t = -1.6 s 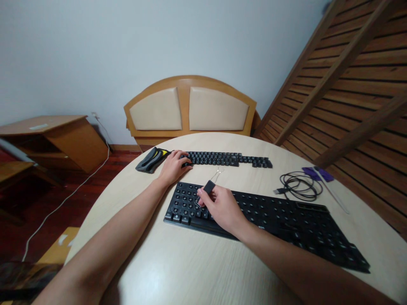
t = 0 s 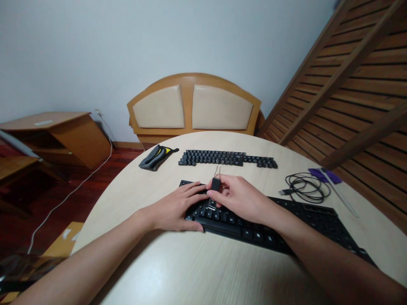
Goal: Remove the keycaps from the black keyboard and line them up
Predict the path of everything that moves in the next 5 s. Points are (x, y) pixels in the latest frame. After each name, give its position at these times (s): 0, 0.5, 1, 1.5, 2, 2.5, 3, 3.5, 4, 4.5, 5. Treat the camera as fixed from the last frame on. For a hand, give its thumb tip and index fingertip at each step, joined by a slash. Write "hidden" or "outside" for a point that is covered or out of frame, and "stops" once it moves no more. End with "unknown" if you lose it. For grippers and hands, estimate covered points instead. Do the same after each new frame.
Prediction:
wire keycap puller with black handle: (216, 185) (214, 189) (212, 194) (210, 199) (210, 195) (216, 186) (222, 181) (220, 181) stops
black keycap: hidden hidden hidden hidden hidden (203, 195) (202, 207) (199, 170) (199, 163) stops
left hand: (202, 234)/(214, 195) (200, 230)/(210, 197) (199, 217)/(204, 203) (200, 216)/(206, 202) (200, 215)/(204, 196) (201, 217)/(203, 200) (201, 212)/(203, 208) (200, 171)/(200, 168) (200, 166)/(200, 163) (199, 166)/(199, 163) (199, 157)/(200, 154)
right hand: (208, 192)/(207, 191) (206, 191)/(203, 189) (202, 196)/(199, 199) (200, 202)/(197, 203) (202, 200)/(200, 201) (206, 190)/(206, 189) (212, 182)/(214, 182) (211, 182)/(213, 181) (210, 182)/(213, 183) (210, 183)/(212, 184) (208, 184)/(208, 186)

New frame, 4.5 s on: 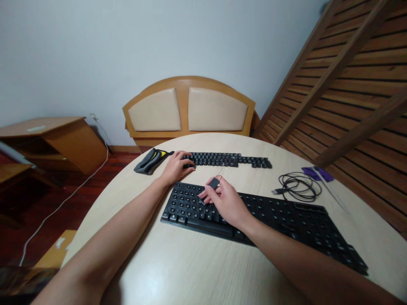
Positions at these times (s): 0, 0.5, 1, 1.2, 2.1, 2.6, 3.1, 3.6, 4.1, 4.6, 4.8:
wire keycap puller with black handle: (214, 184) (211, 183) (206, 187) (194, 183) (187, 178) (183, 178) (184, 183) (182, 186) (182, 187) (184, 184) (184, 183)
left hand: (194, 169)/(195, 165) (194, 160)/(195, 156) (205, 184)/(205, 186) (193, 178)/(194, 179) (193, 177)/(188, 179) (194, 179)/(186, 175) (198, 187)/(190, 179) (198, 184)/(196, 183) (197, 184)/(197, 182) (199, 185)/(195, 182) (198, 186)/(192, 183)
right hand: (204, 185)/(206, 187) (202, 186)/(202, 188) (198, 193)/(197, 197) (198, 196)/(194, 194) (201, 193)/(200, 187) (201, 194)/(200, 185) (200, 195)/(203, 191) (201, 196)/(202, 192) (201, 195)/(204, 195) (200, 198)/(205, 192) (202, 196)/(203, 190)

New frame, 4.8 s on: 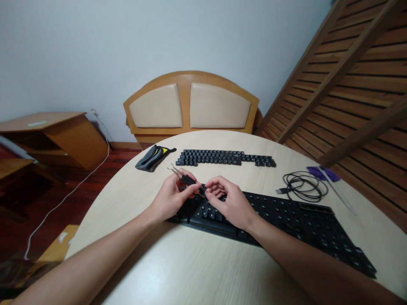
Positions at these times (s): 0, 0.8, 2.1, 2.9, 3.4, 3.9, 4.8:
wire keycap puller with black handle: (188, 180) (193, 192) (194, 194) (198, 195) (195, 191) (193, 186) (193, 186)
black keycap: hidden hidden hidden (204, 214) (204, 213) (207, 213) (210, 175)
left hand: (202, 184)/(195, 181) (202, 200)/(201, 197) (205, 199)/(205, 201) (205, 196)/(195, 211) (204, 190)/(190, 211) (202, 185)/(191, 210) (201, 186)/(192, 205)
right hand: (205, 194)/(206, 189) (209, 189)/(207, 189) (209, 191)/(206, 192) (206, 218)/(206, 210) (207, 216)/(207, 217) (207, 215)/(207, 214) (213, 176)/(212, 175)

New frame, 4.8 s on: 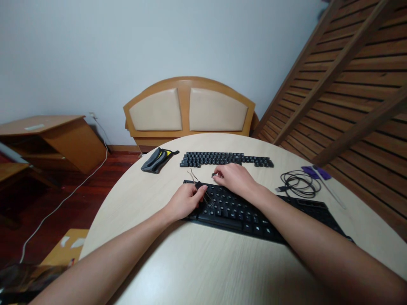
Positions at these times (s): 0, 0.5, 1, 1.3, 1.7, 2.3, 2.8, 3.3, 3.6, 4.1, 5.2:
wire keycap puller with black handle: (199, 186) (199, 186) (200, 186) (199, 186) (200, 186) (200, 187) (203, 194) (207, 198) (209, 198) (207, 197) (206, 193)
black keycap: (214, 175) (204, 165) stops
left hand: (207, 186)/(199, 204) (208, 186)/(199, 203) (209, 186)/(199, 203) (208, 186)/(199, 204) (208, 185)/(199, 203) (209, 188)/(201, 204) (212, 195)/(211, 197) (217, 202)/(215, 204) (219, 201)/(216, 206) (214, 195)/(216, 206) (214, 194)/(219, 197)
right hand: (216, 176)/(215, 175) (207, 167)/(208, 165) (204, 166)/(206, 164) (204, 166)/(205, 164) (203, 166)/(205, 164) (220, 195)/(219, 186) (221, 228)/(214, 198) (220, 228)/(213, 203) (220, 228)/(213, 205) (220, 227)/(215, 206) (222, 226)/(217, 201)

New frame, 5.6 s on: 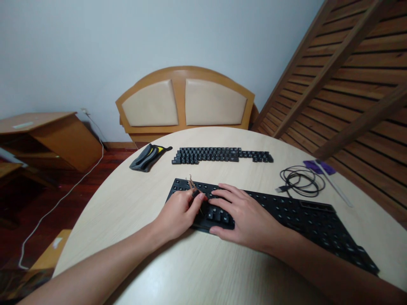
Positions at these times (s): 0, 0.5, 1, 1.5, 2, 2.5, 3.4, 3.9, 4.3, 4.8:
black keycap: hidden (203, 216) (203, 216) (206, 216) (207, 215) (212, 213) (202, 159) stops
left hand: (205, 194)/(205, 205) (204, 196)/(200, 211) (207, 199)/(201, 215) (204, 195)/(195, 215) (200, 190)/(192, 210) (200, 188)/(191, 210) (202, 190)/(202, 205) stops
right hand: (213, 229)/(208, 202) (214, 232)/(208, 205) (213, 221)/(208, 215) (211, 220)/(206, 215) (213, 217)/(208, 213) (215, 214)/(211, 210) (203, 160)/(203, 159) (203, 163)/(203, 161) stops

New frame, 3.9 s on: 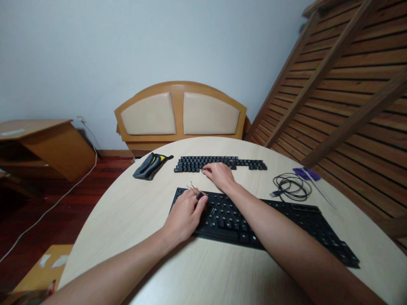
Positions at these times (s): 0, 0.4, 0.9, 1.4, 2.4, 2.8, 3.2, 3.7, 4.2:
wire keycap puller with black handle: (200, 196) (200, 196) (199, 196) (199, 197) (205, 206) (206, 208) (206, 207) (208, 211) (209, 210)
left hand: (206, 196)/(206, 209) (206, 196)/(206, 211) (206, 196)/(206, 210) (206, 195)/(207, 206) (212, 207)/(215, 211) (213, 209)/(214, 213) (214, 208)/(213, 212) (214, 212)/(214, 220) (216, 211)/(219, 219)
right hand: (204, 171)/(203, 169) (203, 171)/(202, 168) (203, 171)/(202, 167) (224, 220)/(218, 199) (231, 244)/(226, 201) (231, 243)/(226, 202) (226, 233)/(220, 215) (224, 235)/(219, 220) (224, 234)/(219, 220)

